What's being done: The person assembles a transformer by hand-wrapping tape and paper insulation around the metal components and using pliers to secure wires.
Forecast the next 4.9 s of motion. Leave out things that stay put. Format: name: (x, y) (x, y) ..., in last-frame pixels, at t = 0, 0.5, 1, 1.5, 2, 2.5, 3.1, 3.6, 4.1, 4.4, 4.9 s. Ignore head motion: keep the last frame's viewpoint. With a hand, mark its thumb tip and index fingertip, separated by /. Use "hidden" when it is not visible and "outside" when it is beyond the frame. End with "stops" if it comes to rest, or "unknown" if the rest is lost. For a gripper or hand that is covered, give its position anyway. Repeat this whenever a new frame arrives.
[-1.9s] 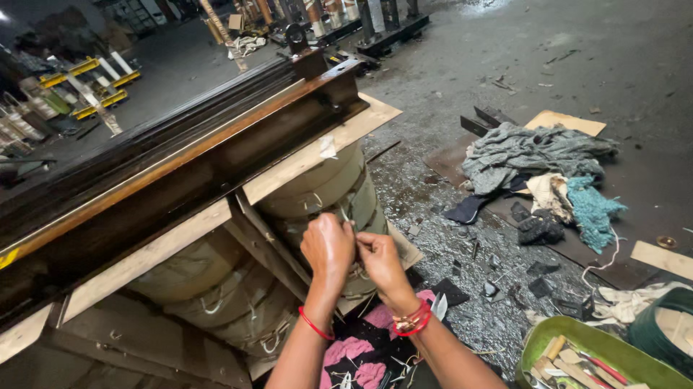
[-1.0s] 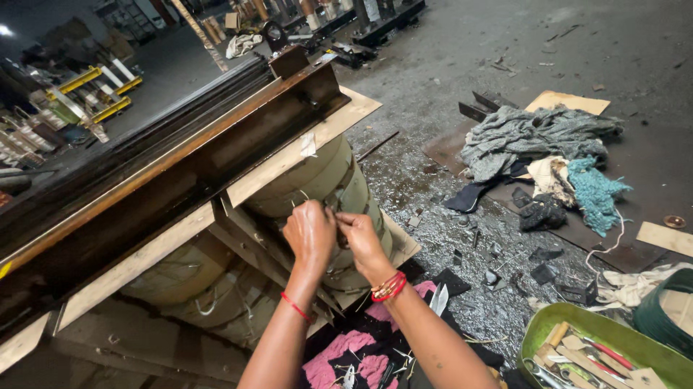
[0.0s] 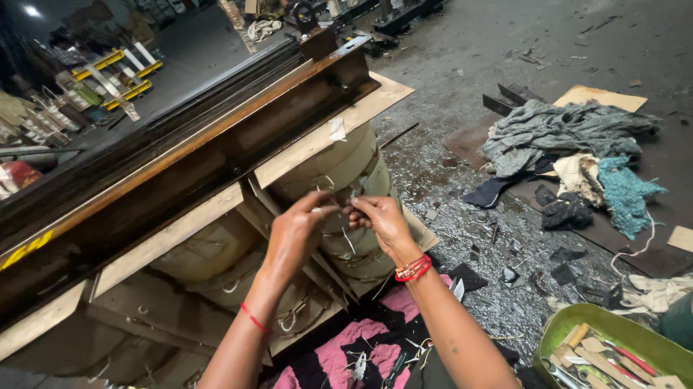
thin white wire ends: (348, 236) (368, 204) (372, 201) (370, 196) (343, 243) (353, 228) (360, 218) (366, 223) (373, 228) (372, 224) (369, 217)
left hand: (319, 222)/(338, 204) (348, 216)/(347, 203) (336, 213)/(345, 199) (337, 201)/(337, 202) (341, 210)/(345, 199) (340, 211)/(346, 196) (338, 211)/(348, 197) (344, 209)/(351, 194) (349, 209)/(355, 194) (351, 206)/(353, 190) (356, 209)/(355, 196)
right hand: (356, 201)/(349, 206) (359, 212)/(354, 202) (359, 204)/(353, 204) (357, 201)/(352, 207) (357, 208)/(347, 210) (364, 206)/(362, 201) (359, 204)/(354, 215) (365, 202)/(365, 205) (355, 207)/(362, 199) (357, 199)/(364, 204) (360, 211)/(366, 198)

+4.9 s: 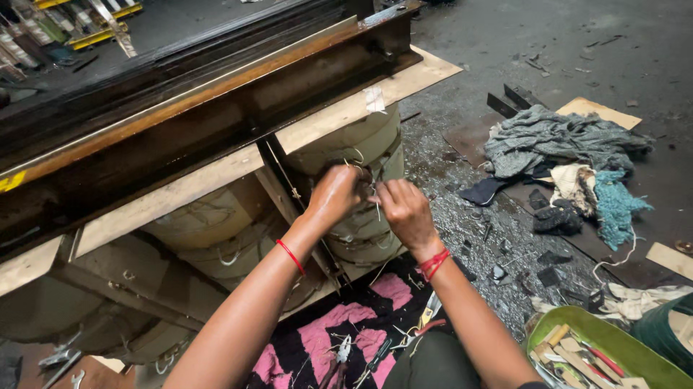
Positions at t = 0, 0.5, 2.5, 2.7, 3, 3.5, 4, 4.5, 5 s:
teal-handled snips: hidden hidden outside outside outside (358, 300) (362, 225) (365, 214) (382, 277)
thin white wire ends: (378, 206) (378, 203) hidden hidden (386, 197) (385, 196) (388, 187) (391, 182) hidden
right hand: (372, 199)/(379, 186) (391, 188)/(397, 184) (403, 184)/(409, 193) (394, 232)/(393, 239) outside (352, 314)/(349, 317) (353, 240)/(355, 245) (359, 227)/(357, 230) (380, 276)/(380, 291)

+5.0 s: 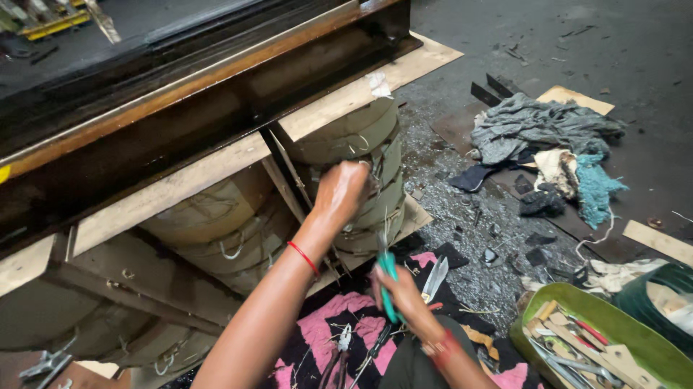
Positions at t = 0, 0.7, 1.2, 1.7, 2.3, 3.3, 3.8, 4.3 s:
teal-handled snips: (387, 268) outside hidden hidden outside stops
dark red-handled pliers: (339, 358) (339, 358) hidden hidden (356, 373) (424, 235) (417, 223) (407, 232)
left hand: (364, 181)/(358, 182) (380, 171)/(377, 171) unknown
right hand: (380, 268)/(381, 283) outside outside (324, 379)/(327, 353) outside/(360, 356) (427, 259)/(425, 256) (420, 250)/(420, 231) (424, 242)/(403, 250)

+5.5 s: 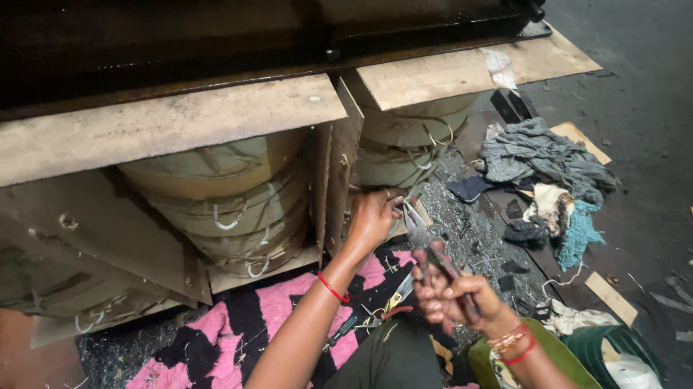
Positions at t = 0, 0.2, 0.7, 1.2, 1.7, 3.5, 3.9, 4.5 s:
dark red-handled pliers: (428, 252) (423, 259) (433, 265) (425, 339) (407, 375) (288, 323) stops
left hand: (393, 201)/(403, 195) (393, 202)/(403, 196) (393, 204)/(409, 196) (408, 211)/(407, 200) (424, 196)/(418, 188) unknown
right hand: (450, 294)/(422, 274) (450, 298)/(413, 269) (448, 305)/(424, 273) outside/(415, 354) outside/(399, 384) outside outside outside

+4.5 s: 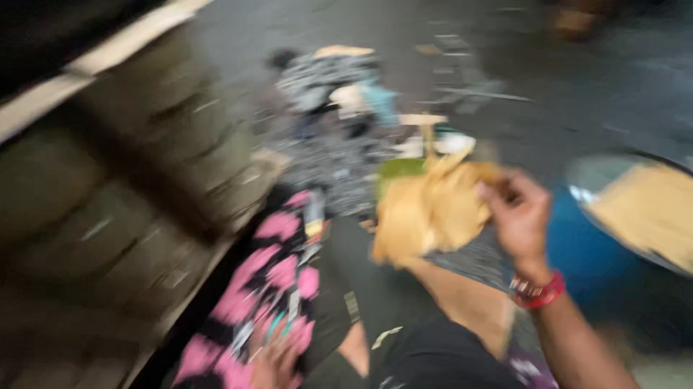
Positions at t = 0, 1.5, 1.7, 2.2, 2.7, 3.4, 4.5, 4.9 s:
bundle of tan insulation paper: (431, 207) (265, 346) (287, 325) (281, 328) (283, 323) (266, 323) (271, 364) (271, 364)
tan insulation paper strip: hidden (305, 289) (313, 292) (323, 279) (322, 271) (345, 247) (355, 263) (360, 264)
left hand: (305, 345)/(282, 317) (239, 384)/outside (267, 333)/(223, 331) (314, 317)/(288, 306) (314, 324)/(307, 313) (299, 351)/(296, 346) (318, 281)/(318, 276) (311, 280)/(321, 280)
right hand: (480, 196)/(486, 195) (331, 246)/(330, 243) (336, 253)/(329, 250) (345, 242)/(347, 243) (339, 236)/(341, 237) (360, 215)/(359, 212) (386, 232)/(382, 233) (397, 238)/(392, 241)

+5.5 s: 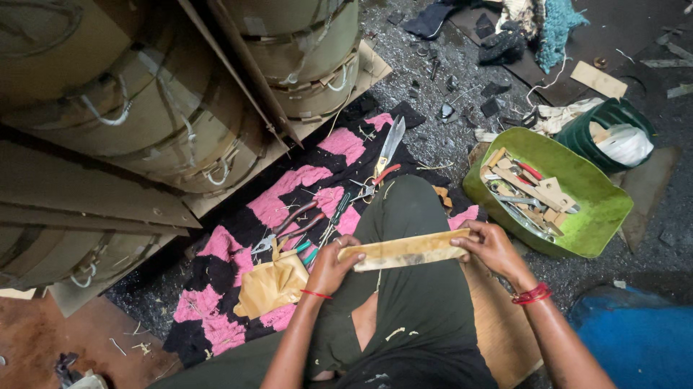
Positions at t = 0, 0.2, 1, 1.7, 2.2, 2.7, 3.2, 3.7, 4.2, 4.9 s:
tan insulation paper strip: (407, 252) (409, 251) (414, 249) (424, 246) (303, 342) outside outside outside outside outside
small white plastic glue container: (87, 383) (87, 383) (87, 383) (87, 383) (87, 383) (87, 383) (87, 383) outside outside (160, 302)
left hand: (363, 256)/(361, 252) (358, 256)/(365, 250) (369, 265)/(377, 263) (392, 280)/(397, 277) (267, 387)/(274, 380) outside outside outside outside outside
right hand: (453, 243)/(453, 240) (460, 241)/(452, 237) (456, 233)/(457, 224) (395, 232)/(397, 191) (326, 302)/(312, 281) (165, 379)/(166, 365) outside outside outside (117, 362)/(90, 351)

